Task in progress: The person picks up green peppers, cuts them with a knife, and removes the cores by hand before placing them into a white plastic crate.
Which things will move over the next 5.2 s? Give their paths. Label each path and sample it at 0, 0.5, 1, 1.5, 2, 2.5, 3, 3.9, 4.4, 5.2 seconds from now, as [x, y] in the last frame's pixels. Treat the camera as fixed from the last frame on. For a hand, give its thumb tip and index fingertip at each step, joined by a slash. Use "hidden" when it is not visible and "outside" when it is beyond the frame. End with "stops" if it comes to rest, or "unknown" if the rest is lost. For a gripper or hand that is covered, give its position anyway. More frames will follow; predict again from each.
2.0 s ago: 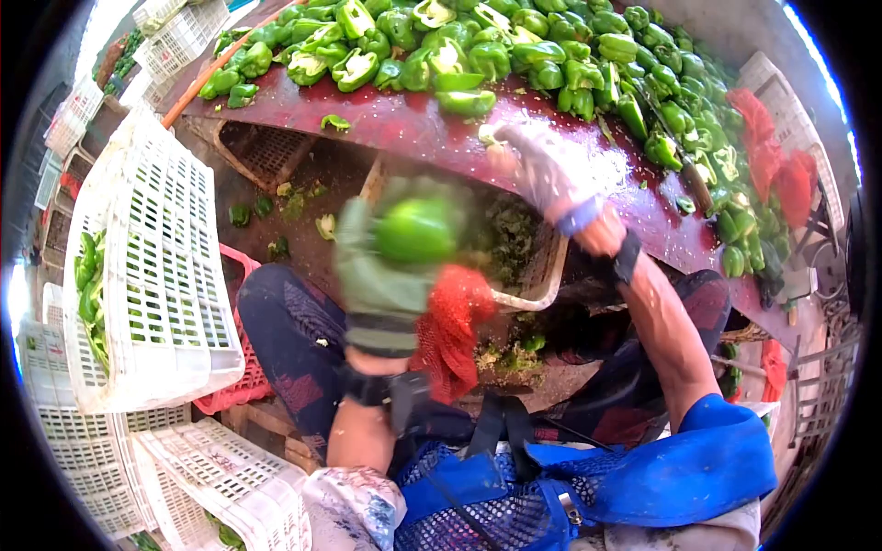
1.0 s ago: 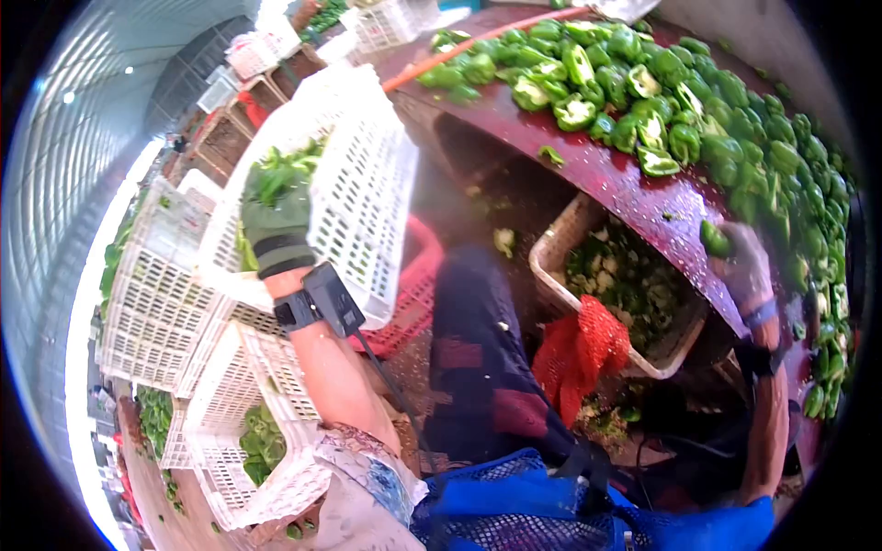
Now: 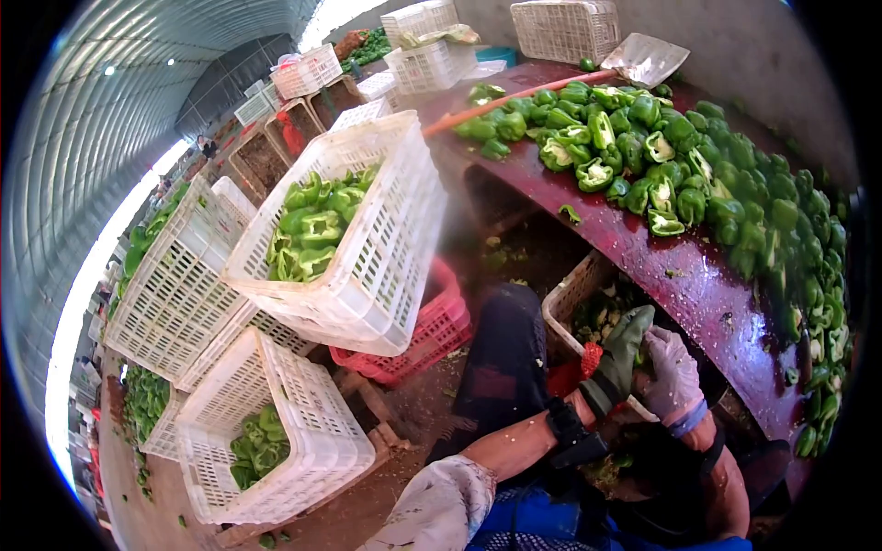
green pepper half: [642, 355] [645, 374] [638, 384] [616, 395] [607, 388] [605, 399] [620, 382] [634, 384] [311, 210] hidden
left hand: [651, 341]/[650, 309] [662, 346]/[669, 332] [658, 352]/[667, 344] [647, 367]/[654, 350] [635, 377]/[646, 359] [636, 392]/[646, 378] [645, 374]/[654, 360] [649, 356]/[663, 341] [307, 205]/[342, 184] [648, 172]/[645, 169]
right hand: [641, 374]/[645, 334] [633, 390]/[642, 364] [631, 403]/[640, 383] [599, 422]/[611, 397] [596, 420]/[609, 395] [599, 423]/[604, 406] [617, 393]/[627, 388] [644, 380]/[648, 378] [730, 342]/[732, 333] [727, 223]/[739, 195]

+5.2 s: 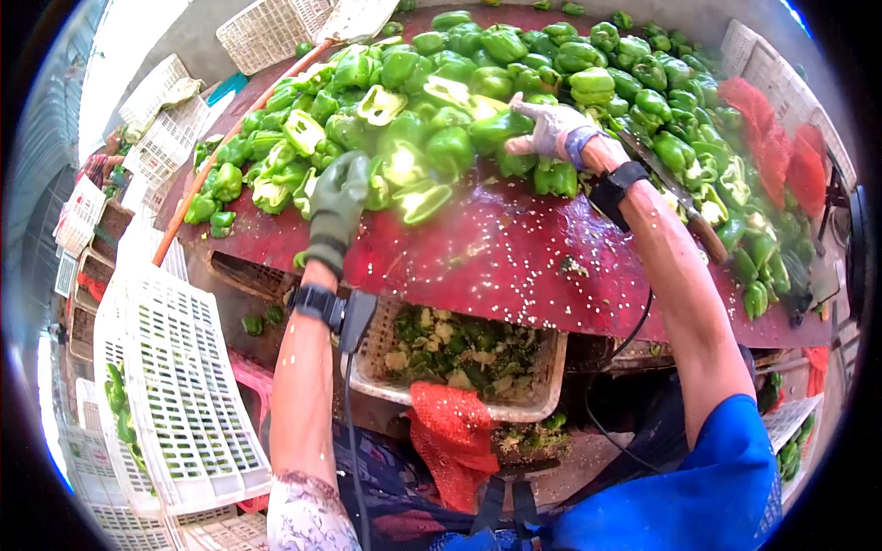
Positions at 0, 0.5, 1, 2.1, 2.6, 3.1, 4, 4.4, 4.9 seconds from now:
large green pepper: hidden hidden [349, 131] [352, 118] [347, 121] [390, 278] [533, 354] [511, 357] [497, 366]
green pepper with long stem: [449, 149] [468, 182] [471, 214] stops
large green pepper: [499, 131] [503, 159] [521, 184] [505, 184] [504, 183] [519, 183] stops
green pepper half: [380, 105] [380, 105] [380, 105] [394, 171] stops
green pepper half: hidden hidden [401, 219] [414, 247] stops
green pepper half: hidden [313, 193] [313, 193] [378, 244] stops
left hand: [358, 161]/[359, 155] [443, 169]/[424, 153] [269, 130]/[265, 140] [357, 108]/[348, 108] [327, 119]/[328, 112] [341, 301]/[357, 243] [536, 416]/[507, 339] [481, 366]/[492, 337] [464, 370]/[479, 339]
right hand: [509, 150]/[513, 102] [511, 182]/[501, 138] [537, 210]/[522, 156] [517, 214]/[510, 159] [523, 208]/[508, 148] [444, 301]/[447, 214] [528, 410]/[545, 312] [525, 372]/[509, 334] [510, 371]/[497, 362]

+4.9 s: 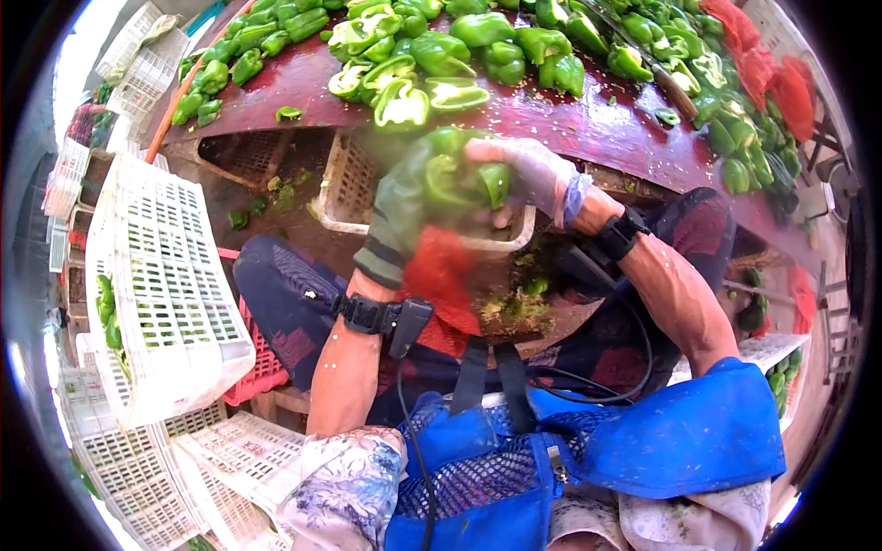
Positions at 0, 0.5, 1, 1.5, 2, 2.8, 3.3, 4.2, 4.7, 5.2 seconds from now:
large green pepper: [466, 176] [480, 153] [400, 259] [264, 459] [215, 539] hidden hidden hidden hidden hidden
green pepper half: hidden hidden hidden hidden hidden hidden hidden hidden outside [439, 131]
green pepper half: [455, 95] [455, 95] [455, 95] [455, 95] [455, 95] [455, 95] [455, 95] [456, 121] [454, 116] hidden
left hand: [428, 153]/[445, 142] [508, 184]/[517, 160] [352, 274]/[373, 265] [146, 506]/[145, 497] [106, 403]/[115, 393] [445, 152]/[442, 158] [369, 39]/[383, 64] outside outside [414, 131]/[388, 57]
right hand: [471, 147]/[463, 162] [490, 180]/[472, 107] [511, 105]/[493, 80] [477, 144]/[458, 121] [490, 176]/[474, 153] [536, 418]/[476, 415] [522, 398]/[456, 389] [499, 168]/[464, 129] [499, 176]/[466, 129] [480, 87]/[434, 73]

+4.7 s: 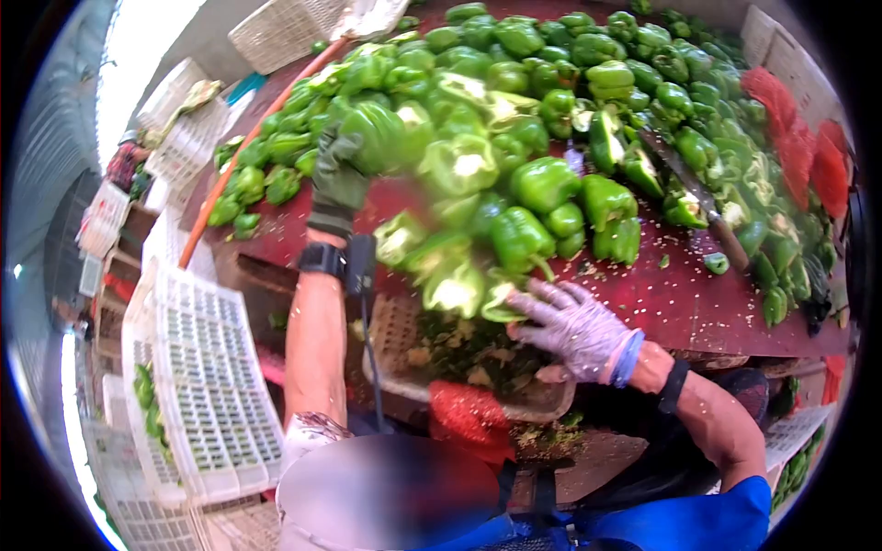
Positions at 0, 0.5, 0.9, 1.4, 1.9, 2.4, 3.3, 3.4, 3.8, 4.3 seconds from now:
green pepper half: [375, 138] [489, 407] [482, 419] [492, 378] [501, 373] [450, 387] [483, 426] stops
left hand: [351, 140]/[351, 119] [466, 415]/[438, 340] [462, 427]/[479, 368] [502, 387]/[478, 341] [500, 365]/[492, 334] [394, 375]/[444, 345] [476, 408]/[487, 377] [473, 402]/[488, 375] [490, 408]/[497, 380] [496, 423]/[496, 387]
right hand: [544, 375]/[515, 329] [534, 410]/[487, 311] [485, 467]/[460, 384] [519, 400]/[484, 347] [616, 236]/[566, 200] [503, 421]/[490, 384] [480, 407]/[478, 398] [484, 404]/[480, 397] [478, 433]/[477, 413] [482, 422]/[485, 407]

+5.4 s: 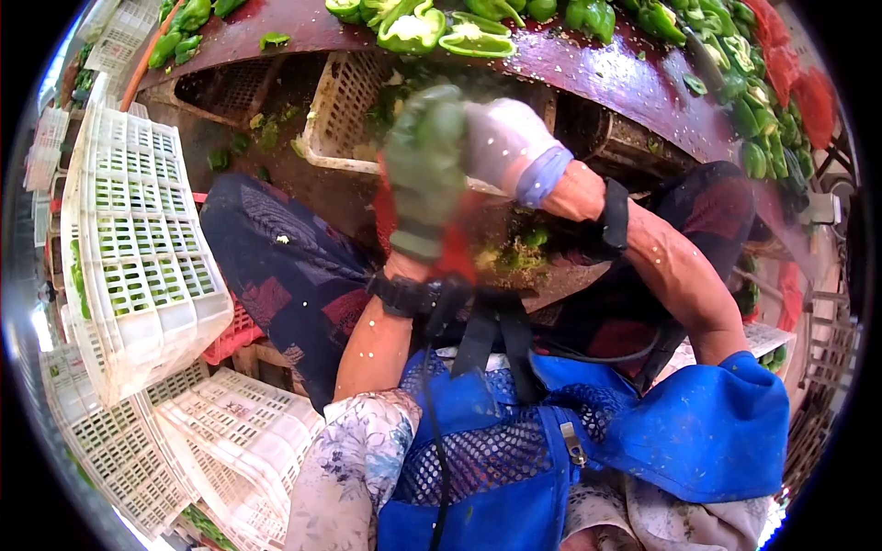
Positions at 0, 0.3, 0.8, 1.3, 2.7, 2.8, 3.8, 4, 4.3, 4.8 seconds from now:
green pepper half: [452, 145] [407, 136] [452, 166] [439, 126] hidden hidden hidden hidden hidden hidden
green pepper half: [477, 39] [477, 39] [477, 39] [477, 39] [463, 27] [441, 29] [426, 124] [430, 125] [431, 134] [434, 132]
left hand: [437, 101]/[440, 83] [351, 103]/[401, 74] [426, 112]/[457, 93] [386, 102]/[400, 57] [93, 253]/[106, 209] [126, 179]/[168, 132] [395, 78]/[447, 74] [398, 76]/[454, 75] [407, 82]/[463, 96] [406, 84]/[464, 100]
right hand: [455, 138]/[464, 130] [493, 91]/[480, 72] [463, 135]/[461, 133] [448, 128]/[450, 140] [481, 56]/[494, 39] [463, 62]/[461, 40] [432, 158]/[437, 131] [432, 159]/[445, 136] [433, 164]/[444, 143] [435, 161]/[445, 165]

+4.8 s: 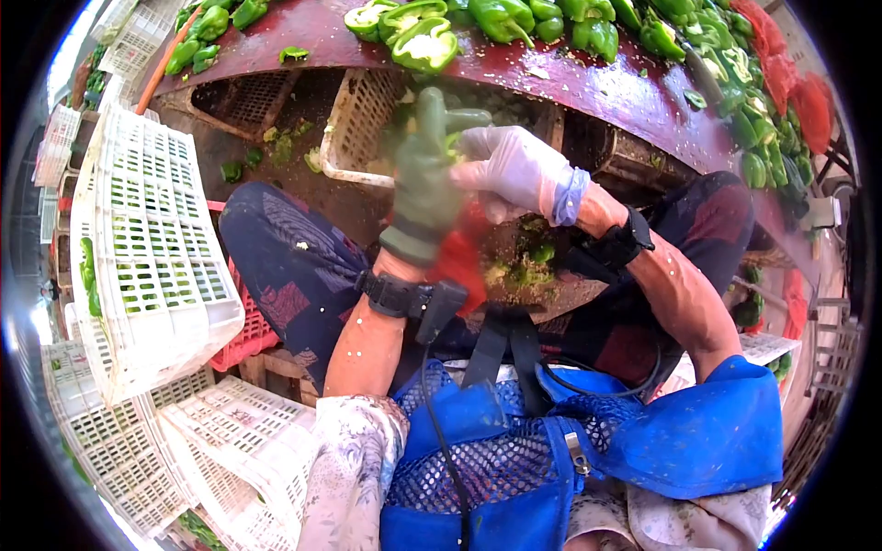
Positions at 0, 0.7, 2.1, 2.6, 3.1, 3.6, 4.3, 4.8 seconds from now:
green pepper half: [452, 147] [445, 151] [468, 173] hidden hidden hidden hidden hidden
green pepper half: [425, 47] [425, 47] [425, 47] [412, 45] [423, 100] [440, 163] [450, 154] [456, 155]
left hand: [426, 101]/[479, 118] [388, 97]/[468, 97] [439, 125]/[452, 115] [60, 271]/[40, 270] [405, 106]/[415, 85] [446, 128]/[451, 110] [436, 110]/[464, 112] [446, 114]/[481, 126]
right hand: [452, 174]/[461, 179] [475, 165]/[459, 139] [473, 148]/[472, 140] [432, 55]/[437, 29] [426, 136]/[439, 101] [446, 193]/[458, 161] [436, 186]/[448, 158] [442, 186]/[451, 160]

